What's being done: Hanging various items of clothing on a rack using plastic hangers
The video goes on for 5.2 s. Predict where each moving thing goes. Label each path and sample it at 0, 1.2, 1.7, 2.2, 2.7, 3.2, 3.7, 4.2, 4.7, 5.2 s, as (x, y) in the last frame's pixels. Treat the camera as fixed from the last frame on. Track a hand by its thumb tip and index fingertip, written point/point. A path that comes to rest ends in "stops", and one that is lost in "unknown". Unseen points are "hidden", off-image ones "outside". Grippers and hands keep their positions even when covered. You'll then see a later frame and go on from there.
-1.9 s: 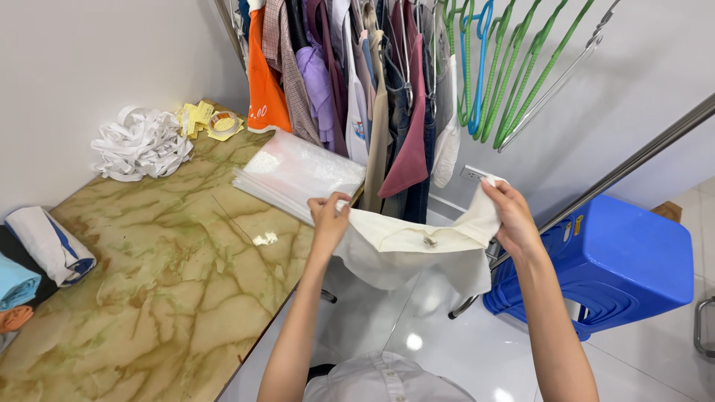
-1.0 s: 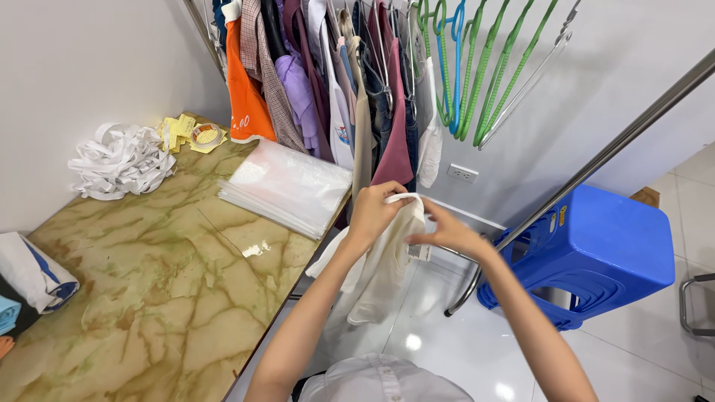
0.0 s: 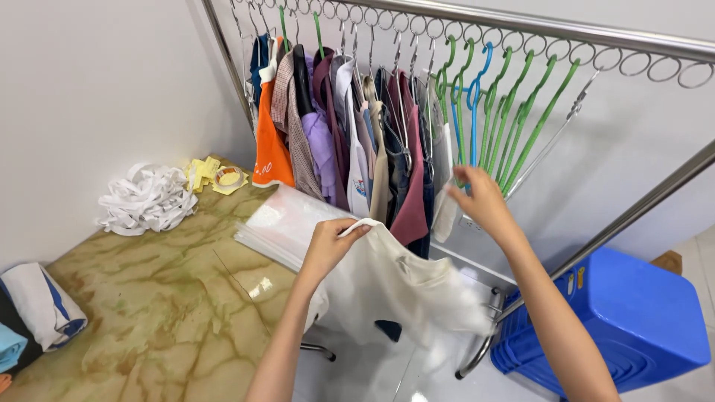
white T-shirt: (391, 288) (365, 284) (363, 308) (368, 304) (369, 300) (379, 320) (411, 319) (400, 301) (398, 311) (438, 330)
green plastic hanger: (459, 112) (465, 166) (491, 230) (423, 262) (422, 253) (420, 256) (431, 247) (438, 239) (422, 243) (453, 258)
left hand: (370, 227)/(370, 232) (383, 222)/(379, 225) (395, 253)/(391, 255) (353, 236)/(357, 239) (343, 250)/(351, 234) (357, 290)/(350, 271) (355, 281)/(361, 278) (365, 248)/(368, 241) (330, 217)/(325, 223) (374, 275)/(367, 268)
right hand: (446, 191)/(452, 172) (461, 231)/(472, 218) (491, 252)/(464, 257) (437, 268)/(435, 282) (459, 239)/(456, 253) (452, 231)/(465, 247) (463, 221)/(478, 238) (475, 219)/(482, 238) (450, 228)/(459, 248) (459, 232)/(475, 245)

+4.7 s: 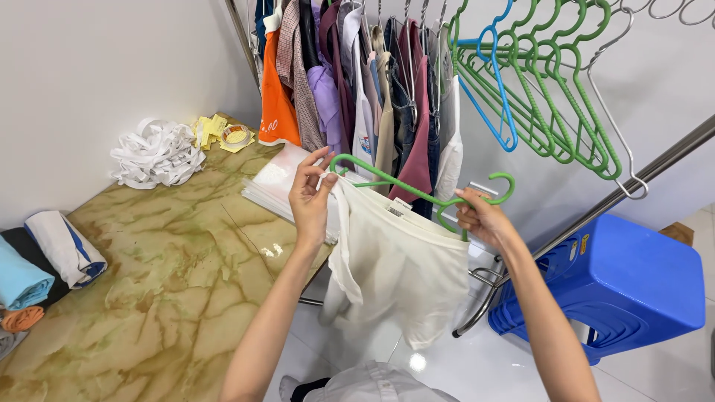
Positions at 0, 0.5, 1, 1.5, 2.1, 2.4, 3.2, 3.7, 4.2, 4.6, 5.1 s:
white T-shirt: (397, 266) (436, 284) (436, 279) (435, 281) (412, 270) (423, 274) (532, 294) (519, 260) (438, 178) (441, 158) (464, 165)
green plastic hanger: (425, 201) (453, 213) (467, 219) (461, 215) (417, 199) (443, 205) (477, 199) (489, 142) (484, 39) (475, 45) (484, 52)
left hand: (332, 171)/(327, 177) (375, 231)/(368, 224) (391, 243)/(380, 243) (417, 229)/(406, 215) (366, 216)/(358, 208) (383, 217)/(377, 206) (421, 181)/(442, 177) (427, 163)/(435, 158) (430, 154)/(434, 152) (424, 157)/(424, 157) (435, 159)/(434, 162)
right hand: (454, 189)/(462, 209) (463, 190)/(478, 204) (472, 194)/(486, 215) (463, 202)/(473, 213) (509, 268)/(504, 239) (499, 239)/(495, 242) (593, 235)/(557, 208) (525, 184)/(519, 164) (477, 100)/(480, 80) (461, 103)/(462, 86) (472, 117)/(468, 92)

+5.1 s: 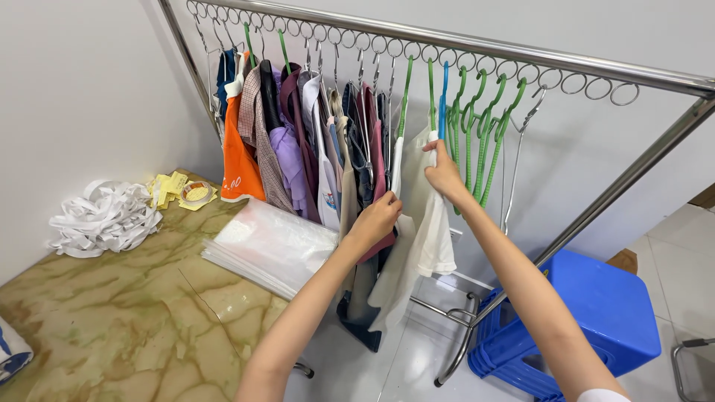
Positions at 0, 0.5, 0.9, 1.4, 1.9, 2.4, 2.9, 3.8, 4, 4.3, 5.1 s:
white T-shirt: (422, 223) (444, 198) stops
light blue polo shirt: outside outside outside outside outside outside outside (220, 246) (257, 252) (308, 265) (364, 309)
left hand: (397, 211)/(397, 213) (393, 211)/(393, 210) (288, 208)/(291, 204) (46, 297)/(63, 292) outside outside outside (178, 305)/(177, 297) (218, 298)/(217, 275) (284, 264)/(274, 262) (320, 285)/(326, 294)
right hand: (427, 172)/(422, 150) (405, 186)/(418, 164) (343, 174)/(346, 161) (148, 209)/(146, 205) (53, 248)/(48, 244) (19, 264)/(14, 261) (25, 272)/(22, 269) (195, 238)/(185, 256) (236, 239)/(238, 247) (306, 248)/(319, 238) (389, 275)/(417, 266)

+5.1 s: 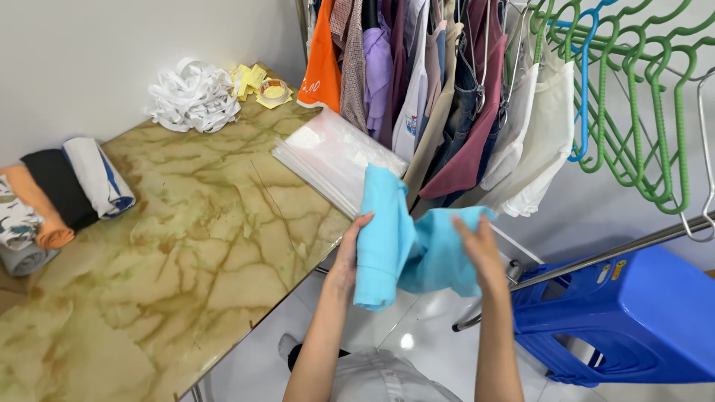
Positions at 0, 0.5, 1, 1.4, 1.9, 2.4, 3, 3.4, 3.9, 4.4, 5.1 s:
light blue polo shirt: (411, 243) (400, 253) (424, 252) (424, 265) (420, 287) (438, 265) (427, 263) (425, 240) (443, 245) (442, 232) (409, 223)
left hand: (381, 205)/(380, 218) (396, 218)/(399, 227) (393, 225)/(388, 235) (378, 243)/(372, 238) (408, 245)/(411, 243) (406, 228)/(416, 235) (452, 238)/(433, 225) (432, 219)/(435, 223) (424, 168)/(423, 191) (491, 174)/(476, 191) (447, 127)/(431, 152)
right hand: (452, 216)/(481, 216) (406, 224)/(413, 232) (493, 212)/(480, 214) (494, 224)/(484, 225) (439, 285)/(434, 222) (465, 230)/(477, 222) (425, 246)/(432, 230) (433, 237)/(453, 219) (528, 220)/(523, 215) (587, 120)/(610, 93) (574, 128)/(572, 135)

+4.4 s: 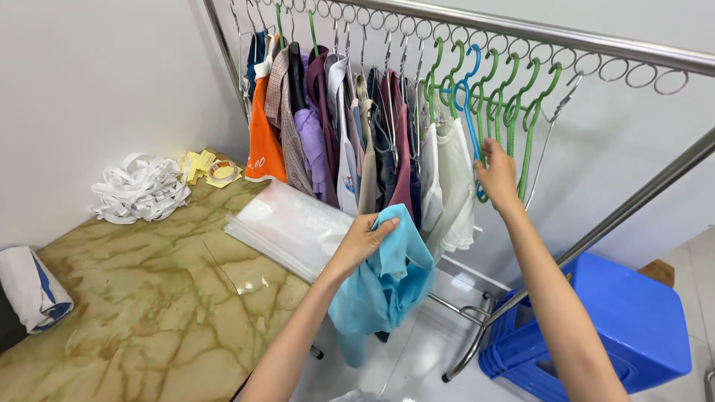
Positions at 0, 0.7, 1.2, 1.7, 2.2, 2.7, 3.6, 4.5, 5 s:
light blue polo shirt: (382, 279) (348, 275) (352, 273) (350, 292) (352, 298) (388, 281) (410, 311) (373, 296) (390, 295)
blue plastic hanger: (471, 123) (468, 121) (470, 189) (449, 194) (403, 251) (406, 243) (433, 254) (405, 246) (393, 232)
left hand: (401, 220)/(392, 236) (352, 187)/(344, 209) (376, 201)/(363, 218) (378, 220)/(363, 240) (304, 207)/(297, 228) (313, 237)/(310, 230) (394, 271)/(379, 271) (357, 268)/(345, 263) (345, 239)/(344, 232)
right hand: (476, 162)/(486, 139) (468, 169)/(470, 175) (474, 214)/(463, 218) (459, 223)/(432, 245) (417, 256)/(424, 267) (439, 250)/(455, 251) (445, 250)/(464, 264) (421, 277)/(418, 255) (455, 253)/(452, 253)

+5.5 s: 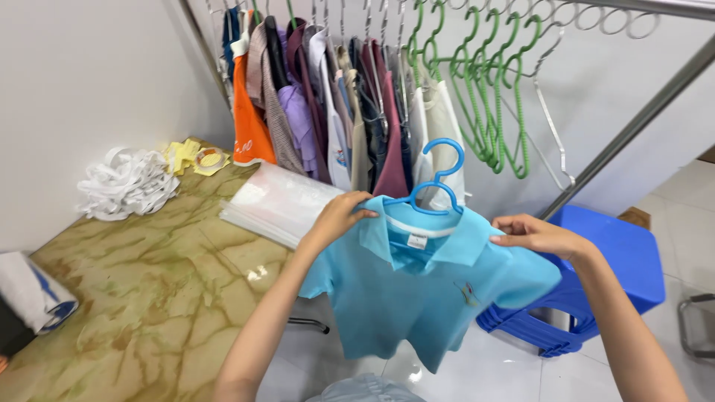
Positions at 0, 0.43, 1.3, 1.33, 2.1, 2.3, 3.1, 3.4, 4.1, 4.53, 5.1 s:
white T-shirt: (445, 128) (445, 128) (392, 145) (390, 144) (390, 149) (391, 151) (385, 171) (390, 189) (390, 189) hidden hidden
light blue polo shirt: (416, 279) (521, 298) (427, 238) (423, 236) (421, 248) (421, 238) (419, 164) (419, 167) (419, 167) hidden hidden
blue plastic hanger: (430, 201) (459, 210) (430, 128) (426, 125) (422, 135) (433, 108) (442, 45) (436, 42) hidden hidden hidden
left hand: (377, 214)/(377, 200) (438, 182)/(449, 180) (372, 185)/(376, 179) (373, 186)/(376, 179) (378, 191)/(385, 188) (378, 192)/(385, 189) (375, 190)/(379, 186) (354, 175)/(356, 167) (87, 250)/(88, 241) outside outside
right hand: (498, 238)/(491, 240) (536, 244)/(521, 244) (430, 169)/(438, 162) (427, 164)/(435, 160) (428, 182)/(426, 184) (427, 158)/(426, 159) (414, 126)/(431, 113) (398, 149)/(421, 114) (203, 161)/(201, 159) (109, 225)/(104, 218) (109, 250)/(105, 246)

